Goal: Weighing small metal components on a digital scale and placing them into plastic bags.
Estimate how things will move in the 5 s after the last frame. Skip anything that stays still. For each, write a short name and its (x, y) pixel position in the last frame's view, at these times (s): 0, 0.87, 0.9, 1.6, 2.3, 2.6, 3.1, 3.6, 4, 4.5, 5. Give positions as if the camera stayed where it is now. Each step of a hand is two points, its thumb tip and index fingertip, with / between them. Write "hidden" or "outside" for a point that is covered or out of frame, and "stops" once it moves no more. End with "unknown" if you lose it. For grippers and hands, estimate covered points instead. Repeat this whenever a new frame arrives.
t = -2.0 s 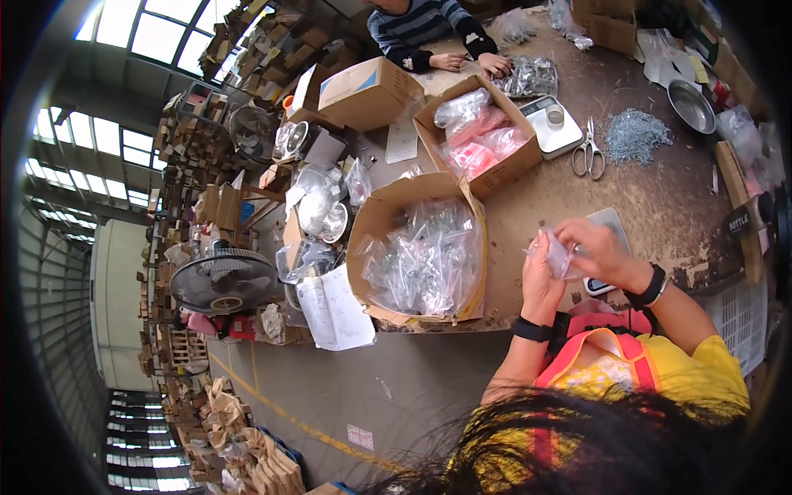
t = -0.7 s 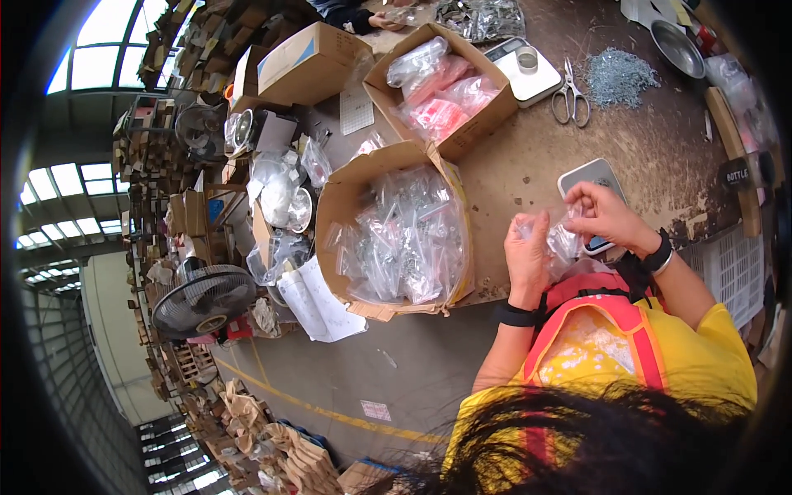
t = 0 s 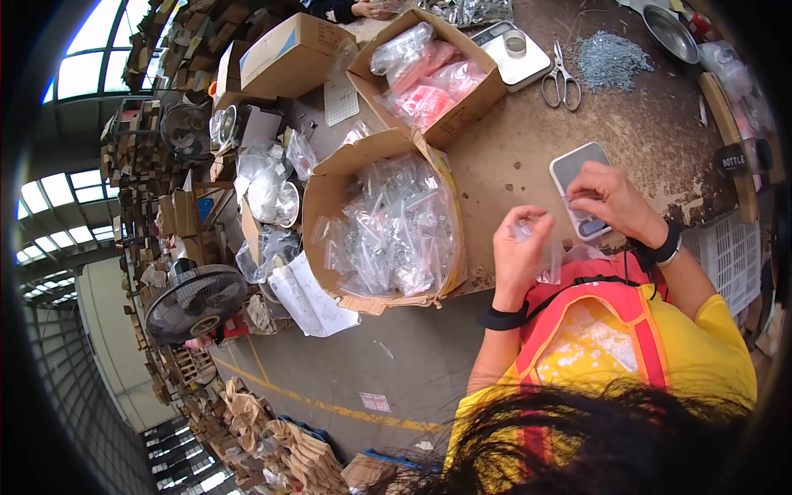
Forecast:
small clear measuring cup: hidden (589, 173) (589, 173) (589, 173) (564, 227) (569, 212) (549, 208) (668, 115) (636, 67) (635, 119) (587, 183)
small clear zip bag: (557, 218) (565, 224) (565, 223) (527, 227) (540, 213) (542, 211) (546, 223) (526, 229) (524, 237) (527, 234) (535, 239)
left hand: (546, 214)/(541, 213) (561, 233)/(555, 231) (562, 234)/(556, 232) (525, 233)/(523, 234) (537, 224)/(534, 220) (543, 227)/(539, 221) (547, 232)/(543, 226) (526, 234)/(521, 223) (529, 233)/(527, 226) (526, 231)/(526, 224) (530, 234)/(527, 237)
right hand: (577, 206)/(578, 192) (577, 218)/(570, 198) (576, 219)/(569, 200) (585, 221)/(591, 196) (565, 243)/(559, 208) (564, 231)/(561, 198) (545, 222)/(569, 204) (663, 126)/(671, 106) (635, 80)/(634, 58) (631, 132)/(636, 108) (576, 224)/(561, 216)

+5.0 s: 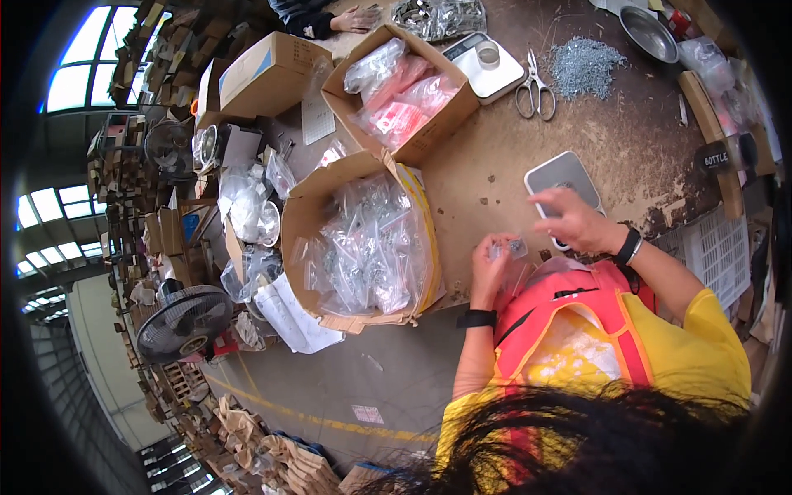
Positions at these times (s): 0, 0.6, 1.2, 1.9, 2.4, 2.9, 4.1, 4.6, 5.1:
bunch of empty clear zip bags: (497, 252) (497, 248) (507, 246) (503, 256) (497, 239) (494, 243) (520, 238) (471, 262) (495, 251)
small clear zip bag: (516, 249) (525, 235) (533, 233) (465, 214) (396, 229) hidden hidden hidden hidden
small clear zip bag: hidden hidden hidden hidden (516, 251) (515, 247) (535, 224) (472, 232) (496, 220)
left hand: (509, 245)/(506, 249) (510, 237)/(508, 236) (519, 236)/(517, 234) (496, 224)/(496, 220) (486, 214)/(491, 216) (471, 217)/(479, 221) (527, 228)/(519, 230) (466, 235)/(464, 238) (487, 222)/(486, 226)
right hand: (554, 234)/(539, 227) (537, 231)/(537, 227) (538, 230)/(537, 220) (493, 234)/(482, 227) (531, 253)/(530, 233) (532, 258)/(518, 214) (537, 208)/(541, 191) (579, 168)/(590, 157) (608, 87)/(614, 83)

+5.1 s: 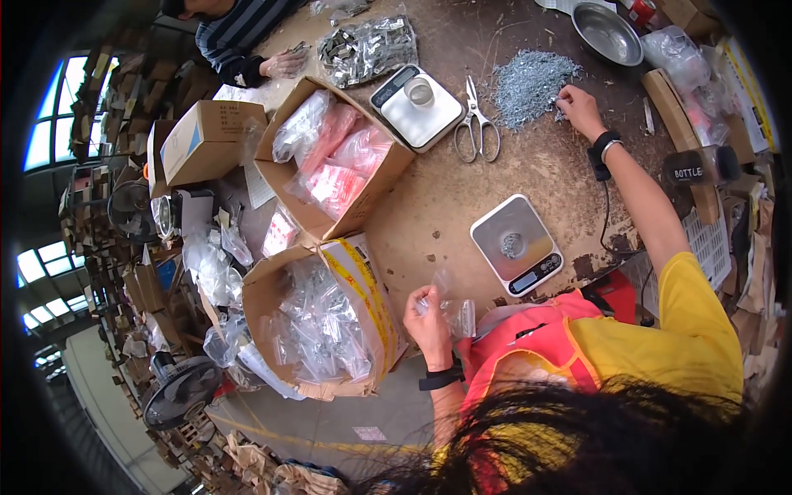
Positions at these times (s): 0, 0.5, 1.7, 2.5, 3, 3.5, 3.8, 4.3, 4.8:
left hand: (432, 287)/(432, 289) (432, 295)/(430, 296) (443, 307)/(439, 301) (431, 307)/(427, 304) (436, 302)/(431, 294) (441, 304)/(437, 297) stops
right hand: (555, 100)/(562, 94) (559, 133)/(550, 141) (520, 251)/(507, 221) (551, 108)/(558, 105) (534, 234)/(537, 229) (514, 236)/(515, 230) stops

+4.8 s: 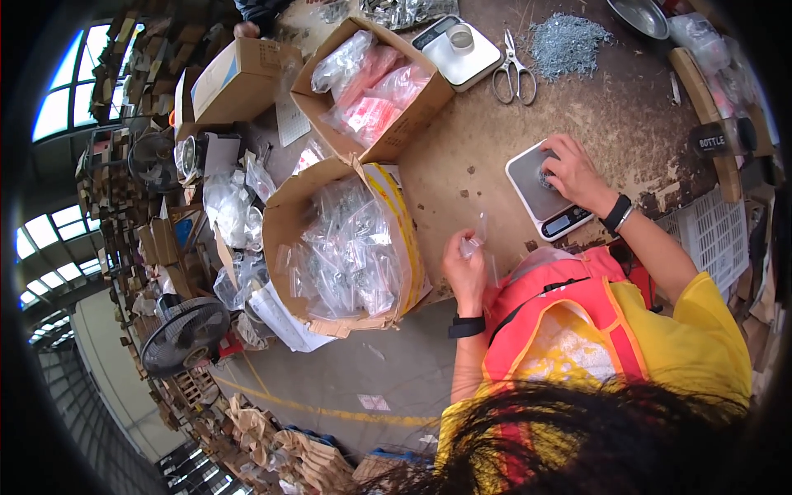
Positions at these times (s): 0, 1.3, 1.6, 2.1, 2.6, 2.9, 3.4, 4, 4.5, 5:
right hand: (553, 177)/(553, 171) (584, 167)/(584, 137) (578, 180)/(576, 142) (565, 187)/(562, 147) (551, 179)/(551, 174) (558, 164)/(559, 157) (552, 192)/(547, 159) (583, 175)/(587, 143) (575, 199)/(578, 156) (561, 204)/(564, 152)

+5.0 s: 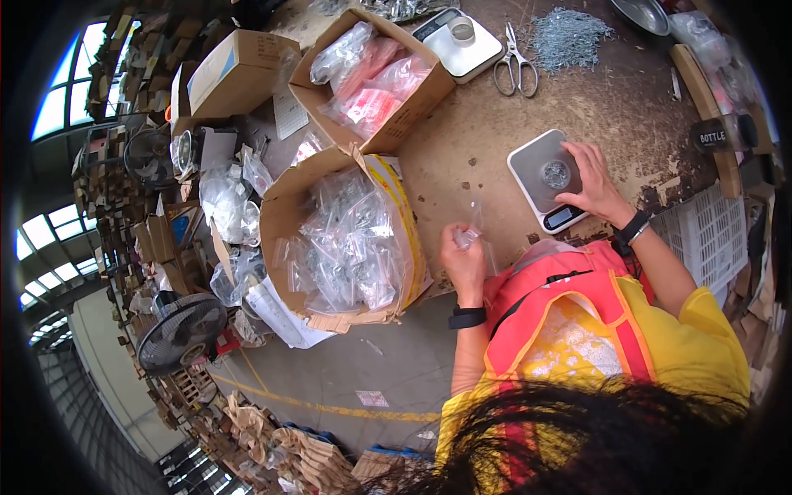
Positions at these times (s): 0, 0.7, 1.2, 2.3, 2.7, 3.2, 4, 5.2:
small clear measuring cup: (556, 173) (556, 173) (533, 211) (521, 184) (630, 49) (609, 40) (561, 176) (556, 178)
bunch of empty clear zip bags: (469, 241) (471, 237) (481, 227) (490, 225) (471, 238) (479, 232) (490, 239) (497, 227)
small clear zip bag: (476, 215) (478, 212) (484, 202) (506, 211) (491, 216) (495, 212) (508, 225) (517, 214)
left hand: (473, 228)/(466, 230) (474, 224)/(467, 227) (483, 214)/(478, 215) (495, 215)/(491, 209) (479, 224)/(480, 222) (484, 217)/(483, 220) (497, 220)/(495, 225) (507, 215)/(505, 216)
right hand: (563, 196)/(566, 144) (562, 198)/(564, 146) (536, 229)/(530, 194) (519, 195)/(540, 174) (631, 55)/(631, 38) (607, 52)/(600, 29) (565, 199)/(555, 174) (527, 209)/(525, 195)

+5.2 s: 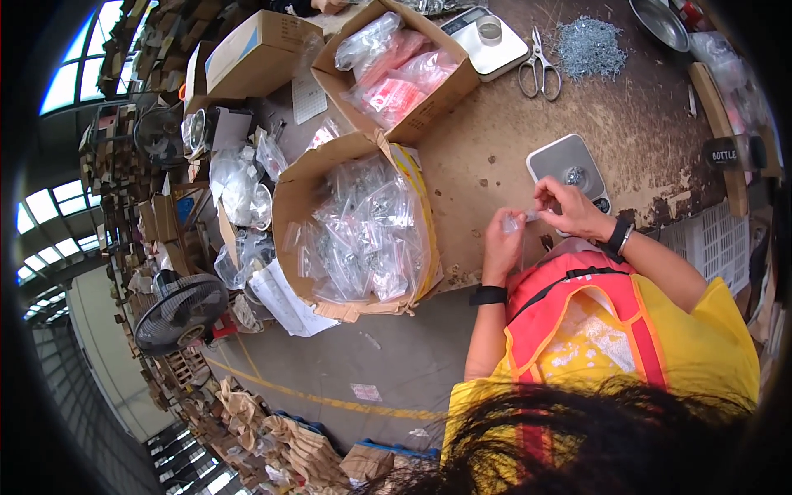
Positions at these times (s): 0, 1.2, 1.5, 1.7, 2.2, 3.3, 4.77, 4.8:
bunch of empty clear zip bags: (511, 226) (396, 270) (491, 233) (482, 234) (523, 220) (497, 229) (490, 231) (491, 228)
small clear zip bag: hidden hidden (528, 242) (522, 222) (539, 205) (508, 212) stops
left hand: (522, 215)/(520, 216) (358, 242)/(351, 235) (494, 206)/(489, 201) (479, 208)/(476, 203) (535, 211)/(529, 207) (512, 219)/(505, 218) (495, 218)/(490, 210) (495, 217)/(489, 209)
right hand: (542, 211)/(542, 197) (555, 204)/(554, 190) (535, 248)/(536, 235) (550, 210)/(553, 212) (552, 202)/(557, 193) (594, 84)/(596, 80) (580, 195)/(584, 164) (579, 196)/(581, 164)

